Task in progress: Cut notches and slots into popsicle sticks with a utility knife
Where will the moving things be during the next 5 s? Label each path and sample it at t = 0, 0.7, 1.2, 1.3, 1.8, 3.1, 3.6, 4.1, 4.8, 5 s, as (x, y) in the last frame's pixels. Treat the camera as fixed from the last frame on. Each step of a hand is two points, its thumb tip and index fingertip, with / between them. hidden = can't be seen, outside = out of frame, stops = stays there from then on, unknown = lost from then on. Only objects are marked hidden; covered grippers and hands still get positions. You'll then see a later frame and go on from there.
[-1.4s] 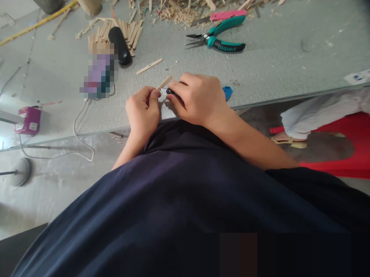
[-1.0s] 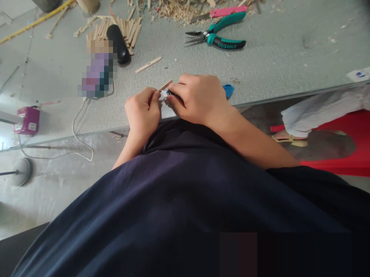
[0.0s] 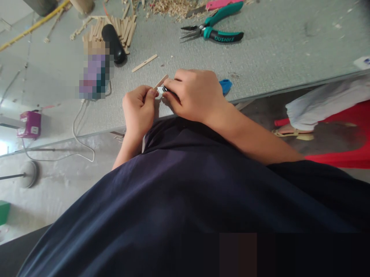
blue utility knife: (195, 88) (197, 90) (198, 89) (199, 89) (196, 92) (195, 91) (196, 88) (183, 94) (181, 110) (182, 110)
notched popsicle stick: (161, 83) (162, 83) (163, 86) (163, 86) (163, 84) (161, 82) (160, 81) (158, 79) (153, 74) (154, 75)
right hand: (162, 95)/(162, 88) (164, 96)/(166, 89) (164, 97)/(166, 97) (166, 96)/(167, 98) (167, 97)/(166, 93) (166, 92)/(172, 87) (165, 94)/(170, 84) (156, 71)/(161, 80) (152, 90)/(156, 94) (153, 92)/(158, 96)

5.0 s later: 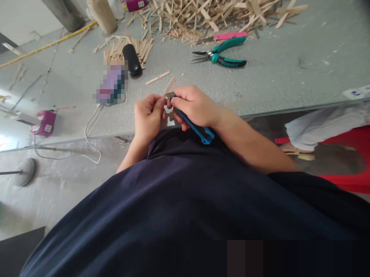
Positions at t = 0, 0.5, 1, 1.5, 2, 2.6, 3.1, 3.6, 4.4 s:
blue utility knife: (191, 121) (191, 121) (191, 121) (190, 121) (191, 121) (192, 117) (198, 105) (206, 95) (208, 89)
notched popsicle stick: (168, 88) (170, 87) (171, 89) (171, 87) (172, 87) (172, 91) (171, 88) (144, 80) (148, 80)
left hand: (167, 96)/(167, 107) (168, 96)/(168, 107) (167, 98)/(167, 108) (169, 96)/(167, 106) (171, 96)/(169, 106) (170, 99)/(171, 107) (163, 94)/(167, 102) (137, 82)/(142, 87) (144, 85)/(143, 86)
right hand: (166, 103)/(170, 107) (166, 100)/(171, 107) (166, 103)/(170, 109) (169, 103)/(171, 108) (168, 104)/(172, 110) (172, 95)/(174, 103) (179, 79)/(183, 90) (168, 117)/(175, 95) (221, 134)/(210, 136)

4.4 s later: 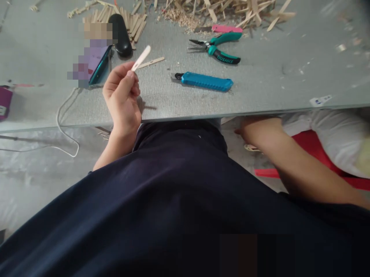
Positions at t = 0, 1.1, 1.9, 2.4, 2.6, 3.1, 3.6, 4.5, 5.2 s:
notched popsicle stick: (140, 60) (155, 66) (169, 65) (190, 4) (184, 4) (184, 30) (184, 29) (176, 13) (176, 15)
teal needle-nose pliers: (216, 48) (216, 48) (218, 43) (215, 19) (211, 18) (210, 33) (209, 34) (204, 29) (203, 35)
left hand: (134, 65)/(133, 67) (149, 67)/(144, 76) (165, 78)/(167, 91) (170, 31)/(168, 51) (170, 9)/(163, 38) (176, 34)/(169, 58) (182, 29)/(167, 57) (176, 35)/(173, 59) (174, 35)/(177, 58)

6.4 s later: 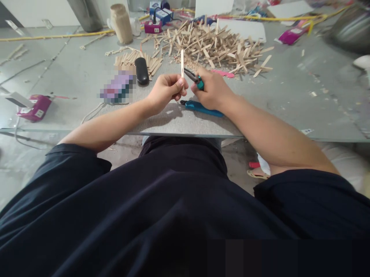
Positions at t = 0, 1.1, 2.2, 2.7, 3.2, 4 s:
notched popsicle stick: (182, 65) (184, 85) (188, 81) (187, 76) (188, 66) (190, 74)
teal needle-nose pliers: (200, 82) (200, 83) (205, 85) (208, 80) stops
left hand: (184, 79)/(183, 89) (178, 70)/(173, 77) (176, 78)/(174, 82) (174, 73)/(171, 78) (177, 71)/(175, 80) (184, 79)/(178, 87)
right hand: (185, 88)/(195, 86) (192, 97)/(196, 86) (193, 95)/(207, 90) (194, 89)/(204, 85) (194, 87)/(202, 80) (191, 92)/(195, 81)

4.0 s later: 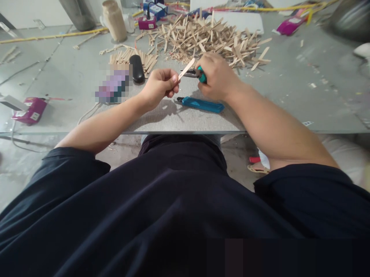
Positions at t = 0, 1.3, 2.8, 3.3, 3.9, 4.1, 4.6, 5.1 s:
notched popsicle stick: (186, 70) (184, 54) (179, 74) (180, 71) (181, 74) (184, 69) (182, 85) (182, 86)
teal needle-nose pliers: (202, 75) (196, 75) (198, 81) (202, 77) (201, 76) (201, 72) (198, 85) (198, 88)
left hand: (180, 76)/(174, 84) (192, 71)/(178, 79) (170, 59)/(165, 71) (168, 56)/(164, 72) (170, 63)/(169, 76) (172, 68)/(170, 81) (171, 70)/(170, 82) (172, 72)/(169, 84)
right hand: (188, 89)/(191, 77) (183, 82)/(184, 77) (184, 88)/(189, 86) (193, 84)/(196, 83) (188, 82)/(187, 73) (189, 77)/(184, 66) (186, 99)/(185, 91) (185, 101)/(195, 96)

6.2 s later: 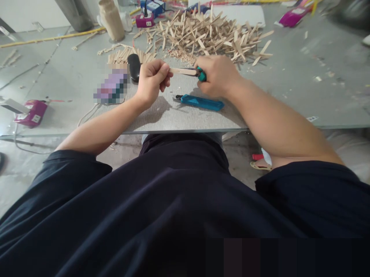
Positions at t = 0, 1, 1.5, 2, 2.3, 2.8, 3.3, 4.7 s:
notched popsicle stick: (182, 72) (156, 55) (158, 52) (162, 58) (163, 59) (166, 59) (173, 66) (180, 63)
plain popsicle stick: (160, 87) (160, 87) (159, 87) (174, 61) (175, 63) (176, 68) (179, 70) (184, 68)
left hand: (169, 63)/(168, 78) (160, 56)/(155, 67) (154, 62)/(152, 68) (158, 63)/(158, 70) (158, 65)/(159, 71) (160, 70)/(159, 73) (164, 75)/(162, 78) (174, 68)/(169, 80)
right hand: (190, 87)/(189, 80) (185, 80)/(186, 77) (163, 88)/(164, 91) (168, 66)/(181, 69) (171, 67)/(180, 70) (172, 73)/(178, 74) (165, 71)/(175, 75) (174, 65)/(172, 72)

